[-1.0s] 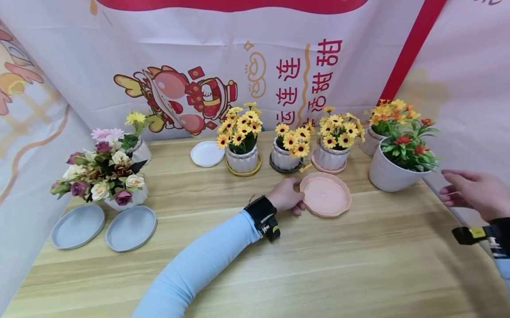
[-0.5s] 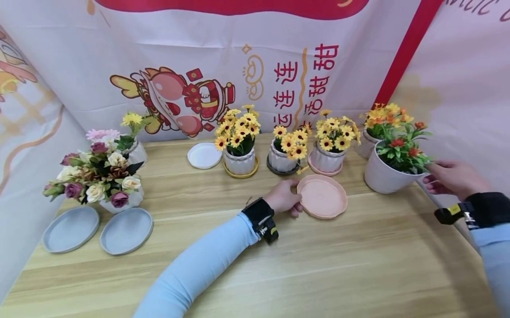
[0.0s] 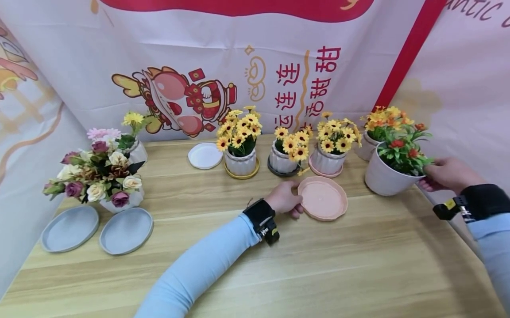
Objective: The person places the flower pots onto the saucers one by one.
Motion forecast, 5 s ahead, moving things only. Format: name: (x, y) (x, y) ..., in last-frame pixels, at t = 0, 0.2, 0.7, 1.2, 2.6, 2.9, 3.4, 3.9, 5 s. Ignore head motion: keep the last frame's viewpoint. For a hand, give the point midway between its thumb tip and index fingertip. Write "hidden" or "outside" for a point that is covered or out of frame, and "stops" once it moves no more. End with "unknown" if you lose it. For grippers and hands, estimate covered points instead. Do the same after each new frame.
large white pot with red flowers: (395, 165) (398, 155) (374, 167) (339, 180) (333, 181) stops
left hand: (297, 191) (297, 190) (297, 190) (297, 190) (294, 191) (269, 185) (181, 194) (104, 231) (101, 233)
right hand: (417, 170) (423, 161) (400, 170) (363, 182) (385, 170) (408, 158) (323, 195) (214, 215) (148, 226)

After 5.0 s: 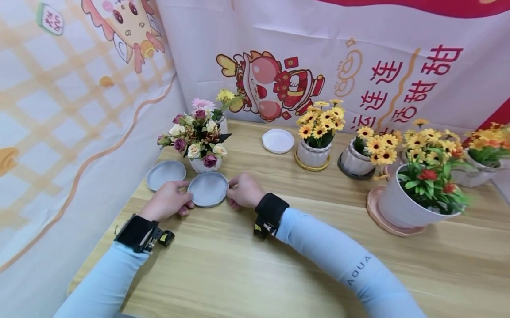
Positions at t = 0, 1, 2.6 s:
gray saucer: (208, 189) (323, 188) (337, 201)
left hand: (189, 188) (298, 182) (315, 194)
right hand: (224, 192) (335, 190) (486, 231)

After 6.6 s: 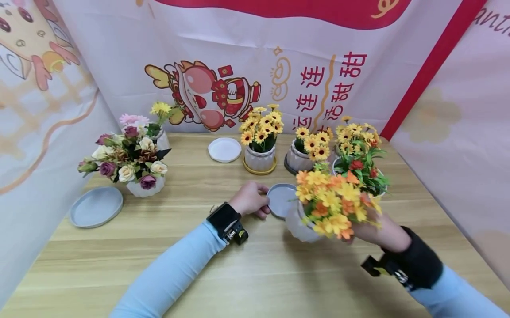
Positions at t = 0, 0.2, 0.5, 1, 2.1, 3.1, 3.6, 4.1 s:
ribbed pot with orange and yellow flowers: hidden (303, 193) (295, 183) stops
left hand: (265, 197) (266, 198) (266, 198) (267, 198) (265, 197) (199, 166) stops

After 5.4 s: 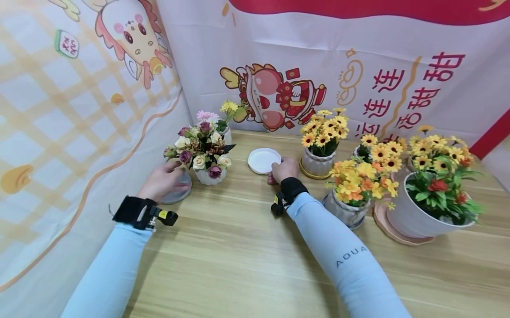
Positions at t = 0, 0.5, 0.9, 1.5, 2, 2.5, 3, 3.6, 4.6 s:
white pot with purple and cream roses: (204, 155) (205, 154) (206, 154) (213, 155) (254, 141) (264, 141) stops
left hand: (179, 165) (192, 160) (200, 158) (208, 157) (247, 140) (257, 139) unknown
right hand: (273, 160) (273, 161) (274, 160) (274, 161) (273, 161) (274, 160) (275, 159) (273, 161) (269, 180)

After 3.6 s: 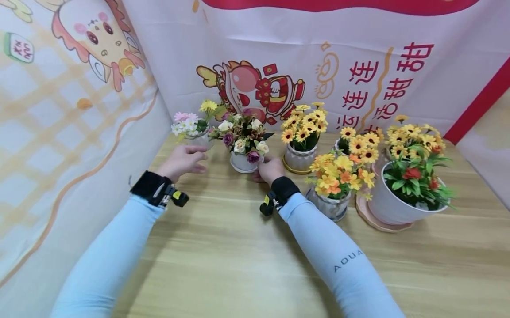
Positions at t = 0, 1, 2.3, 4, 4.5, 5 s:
gray saucer: hidden (153, 195) (253, 197) stops
ribbed pot with pink, white and yellow flowers: (197, 128) (197, 128) (197, 128) hidden (198, 135) (196, 167)
left hand: (202, 152) (134, 196) (234, 190) unknown
right hand: (256, 160) (252, 179) (268, 193) stops

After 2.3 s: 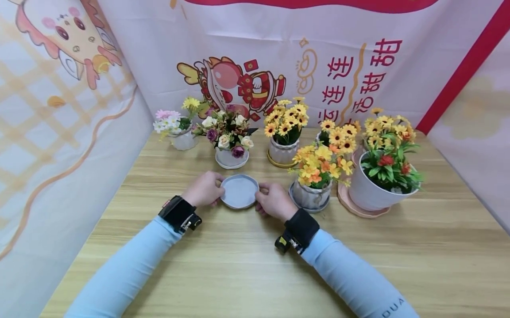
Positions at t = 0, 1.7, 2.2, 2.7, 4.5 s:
gray saucer: (239, 192) (241, 195) (241, 194) (241, 193) (241, 204)
ribbed pot with pink, white and yellow flowers: (179, 128) hidden (178, 132) (174, 161) hidden

